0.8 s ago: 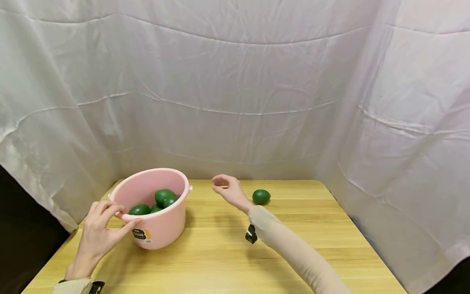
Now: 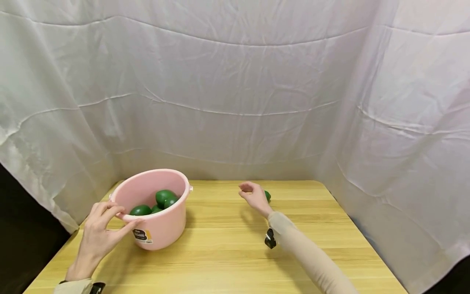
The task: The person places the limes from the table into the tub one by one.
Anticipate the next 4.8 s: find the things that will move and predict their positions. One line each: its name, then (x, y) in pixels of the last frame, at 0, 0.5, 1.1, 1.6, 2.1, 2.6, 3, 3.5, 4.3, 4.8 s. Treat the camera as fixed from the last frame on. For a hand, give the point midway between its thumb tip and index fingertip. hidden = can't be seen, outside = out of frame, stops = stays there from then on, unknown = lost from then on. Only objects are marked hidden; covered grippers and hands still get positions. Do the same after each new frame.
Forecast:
green lime: (266, 197) (266, 197) (261, 197) (261, 197) (258, 198) (261, 195) (263, 189) (252, 185) (228, 178) (212, 176)
right hand: (240, 189) (258, 188) (261, 191) (261, 194) (259, 197) (259, 194) (258, 188) (248, 185) (222, 178) (206, 176)

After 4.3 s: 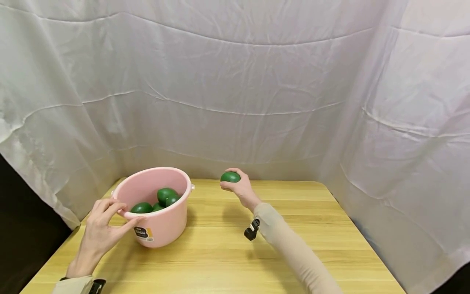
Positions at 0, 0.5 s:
green lime: (231, 178) (215, 176)
right hand: (224, 177) (208, 175)

